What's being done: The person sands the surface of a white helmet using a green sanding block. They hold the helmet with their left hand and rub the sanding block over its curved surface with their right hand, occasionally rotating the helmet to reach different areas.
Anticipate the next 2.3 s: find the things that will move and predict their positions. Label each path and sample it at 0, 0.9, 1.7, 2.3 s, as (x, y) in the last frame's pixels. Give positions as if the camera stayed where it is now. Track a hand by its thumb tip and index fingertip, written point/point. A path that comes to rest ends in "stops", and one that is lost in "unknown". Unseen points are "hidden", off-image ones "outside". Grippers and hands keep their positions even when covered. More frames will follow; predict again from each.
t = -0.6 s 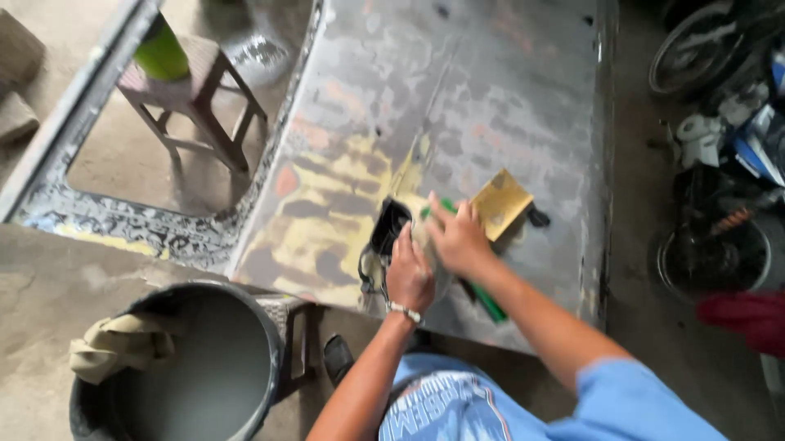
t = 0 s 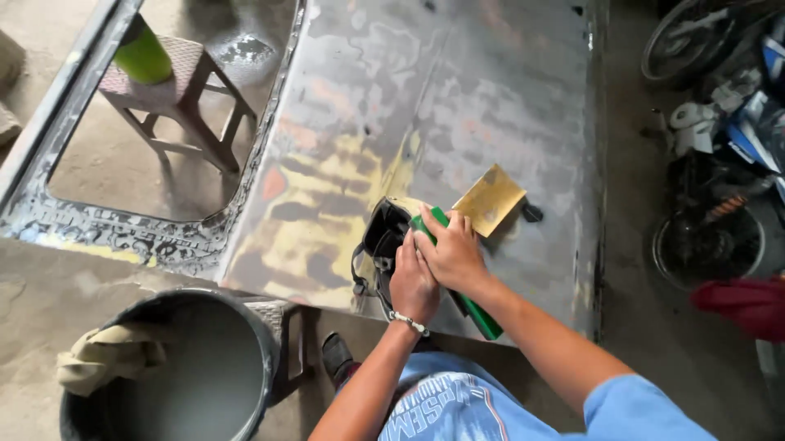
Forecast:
off-white helmet with black interior: (392, 246) (402, 242) (413, 236) (412, 237)
green sanding block: (459, 274) (474, 282) (465, 231) (469, 247)
right hand: (424, 221)/(427, 190) (435, 231)/(440, 201) (439, 194)/(449, 175) (433, 217)/(438, 185)

